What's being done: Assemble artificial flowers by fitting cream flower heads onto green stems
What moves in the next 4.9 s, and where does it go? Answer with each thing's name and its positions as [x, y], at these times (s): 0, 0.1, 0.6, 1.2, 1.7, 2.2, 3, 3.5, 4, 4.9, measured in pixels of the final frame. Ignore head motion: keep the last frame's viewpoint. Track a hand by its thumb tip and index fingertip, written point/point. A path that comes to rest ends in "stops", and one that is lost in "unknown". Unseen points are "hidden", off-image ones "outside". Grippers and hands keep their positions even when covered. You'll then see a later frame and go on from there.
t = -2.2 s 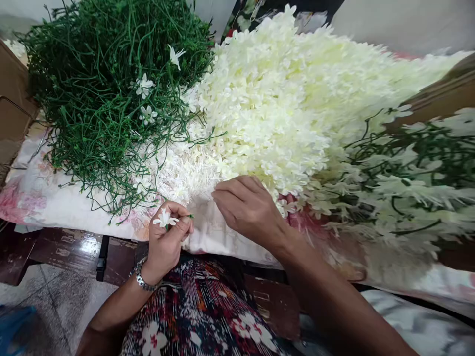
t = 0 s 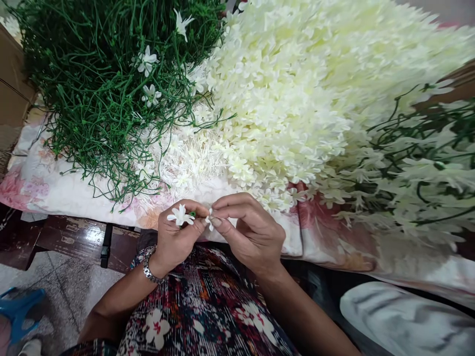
green stem with white flower: [185, 216] [183, 217] [186, 225] [190, 224] [197, 231] [199, 222] [197, 224] [199, 224] stops
cream flower head: [210, 220] [208, 220] [209, 222] [226, 219] [216, 224] [211, 217] [215, 221] [213, 219] stops
left hand: [206, 219]/[204, 214] [208, 219]/[204, 213] [205, 224]/[202, 204] [204, 222]/[217, 219] [206, 228]/[216, 235] [200, 225]/[204, 237] [199, 227]/[203, 239] [198, 229]/[211, 234] [198, 229]/[205, 236] [198, 229]/[200, 240]
right hand: [216, 221]/[213, 218] [215, 221]/[213, 218] [206, 234]/[200, 214] [229, 221]/[228, 220] [225, 226]/[219, 225] [218, 217]/[216, 221] [233, 229]/[227, 215] [227, 225]/[215, 220] [227, 228]/[217, 224] [221, 223]/[213, 226]

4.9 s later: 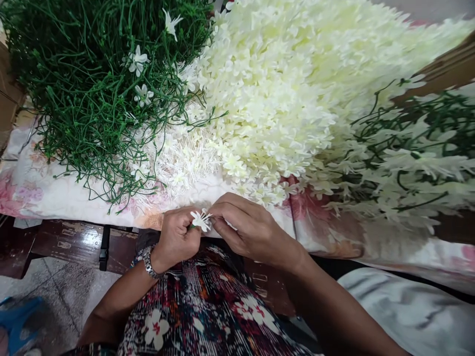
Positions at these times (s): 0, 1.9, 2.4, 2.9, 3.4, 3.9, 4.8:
thin green forked stem: hidden hidden hidden [159, 199] [187, 212] [193, 214] [183, 230]
left hand: [196, 226]/[198, 238] [174, 212]/[184, 203] [134, 187]/[138, 173] [148, 194]/[153, 188] [173, 213]/[171, 198] [187, 204]/[197, 209] [187, 205]/[187, 204]

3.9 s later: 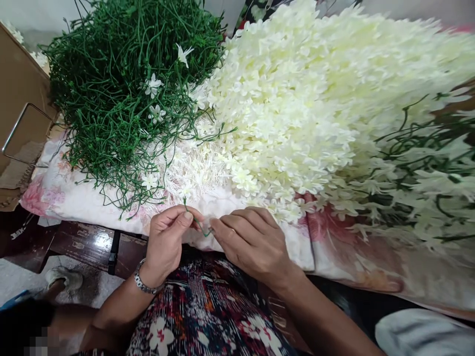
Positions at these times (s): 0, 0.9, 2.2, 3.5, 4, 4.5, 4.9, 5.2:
thin green forked stem: [199, 225] [188, 240] [212, 219] [206, 246] [210, 248] [213, 245] [216, 248] [215, 248]
cream flower head: hidden hidden [224, 211] [225, 219] [228, 219] [225, 222] [224, 228] [226, 229]
left hand: [193, 215]/[202, 221] [193, 216]/[193, 215] [213, 213]/[218, 222] [220, 218]/[218, 223] [220, 222]/[222, 225] [223, 223]/[224, 225] stops
right hand: [219, 230]/[211, 225] [225, 213]/[220, 211] [256, 184]/[255, 186] [234, 221]/[234, 219] [236, 223]/[237, 221] [230, 228]/[229, 226] [226, 241]/[224, 213] [233, 233]/[228, 227]

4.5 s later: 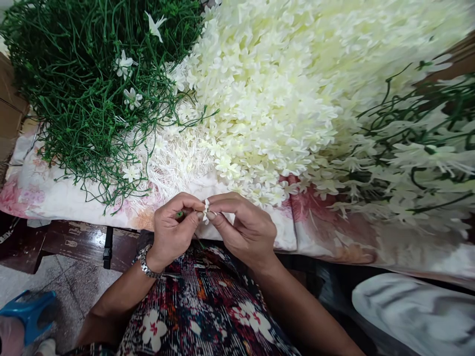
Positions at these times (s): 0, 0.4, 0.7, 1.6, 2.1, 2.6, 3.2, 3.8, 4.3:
thin green forked stem: [194, 234] [197, 238] [196, 238] [206, 219] [211, 214] [208, 213] [206, 213] [205, 212] [211, 214]
cream flower head: [206, 211] [205, 217] [208, 218] [225, 215] [221, 214] [217, 211] [214, 211] [211, 212] [221, 215]
left hand: [204, 212]/[206, 214] [205, 214]/[202, 214] [205, 214]/[205, 216] [203, 218]/[208, 221] [206, 216]/[216, 217] [204, 214]/[213, 219] [201, 213]/[210, 221] [201, 212]/[209, 220] [205, 216]/[214, 220]
right hand: [212, 216]/[209, 214] [208, 229]/[204, 202] [215, 221]/[209, 215] [228, 220]/[227, 219] [229, 219]/[223, 216] [223, 215]/[219, 214] [221, 215]/[215, 215] [220, 215]/[211, 213] [226, 226]/[220, 208]

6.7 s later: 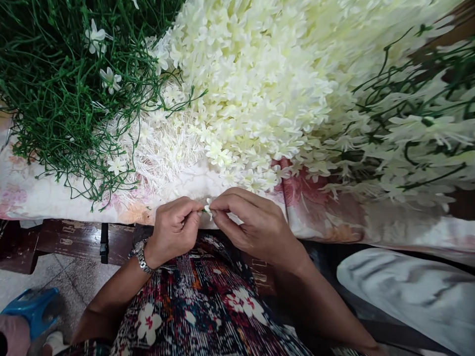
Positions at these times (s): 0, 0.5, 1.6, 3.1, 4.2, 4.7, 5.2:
thin green forked stem: [201, 209] [198, 209] [200, 211] [196, 212] [186, 216] [185, 211] [188, 207]
cream flower head: [208, 207] [204, 206] [207, 208] [204, 209] [180, 176] [177, 181] [196, 198]
left hand: [197, 212]/[205, 215] [196, 209]/[203, 215] [197, 210]/[205, 213] [195, 213]/[200, 217] [179, 183]/[170, 182] [176, 190]/[167, 188] [192, 204]/[190, 207]
right hand: [219, 212]/[212, 214] [212, 209]/[209, 211] [214, 212]/[210, 211] [219, 222]/[212, 213] [203, 226]/[197, 196] [205, 220]/[193, 209] [223, 206]/[216, 200]

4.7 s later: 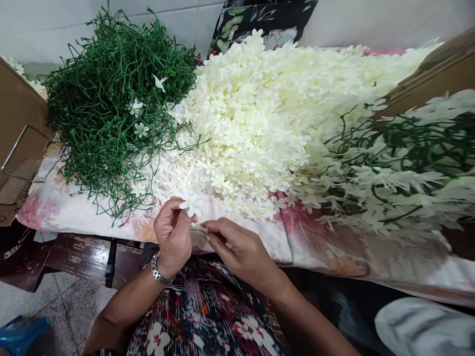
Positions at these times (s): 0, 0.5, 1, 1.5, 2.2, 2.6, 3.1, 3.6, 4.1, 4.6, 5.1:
thin green forked stem: [197, 229] [200, 226] [210, 232] [211, 229] [200, 233] [193, 230] [172, 221] [187, 214] [176, 216] [175, 220] [182, 227]
cream flower head: [191, 204] [206, 219] [216, 231] [216, 227] [159, 224] [180, 233] [158, 227] [169, 221] [157, 223] [157, 237] [168, 253]
cream flower head: hidden hidden hidden hidden hidden hidden hidden [214, 216] [187, 216] [185, 218] hidden
thin white stamen: hidden hidden hidden hidden hidden hidden hidden hidden hidden [207, 207] [215, 236]
left hand: [191, 211]/[184, 209] [203, 223]/[201, 227] [206, 234]/[216, 239] [208, 230]/[214, 234] [194, 234]/[184, 232] [199, 232]/[199, 229] [180, 218]/[177, 219] [200, 219]/[195, 215] [182, 216]/[178, 218] [178, 220]/[178, 220] [183, 226]/[187, 222]
right hand: [214, 239]/[203, 229] [228, 227]/[223, 221] [224, 234]/[221, 236] [225, 231]/[219, 230] [218, 235]/[208, 233] [209, 232]/[200, 222] [234, 207]/[231, 210] [217, 216]/[216, 216] [208, 202]/[205, 200] [213, 213]/[212, 214] [211, 238]/[209, 235]

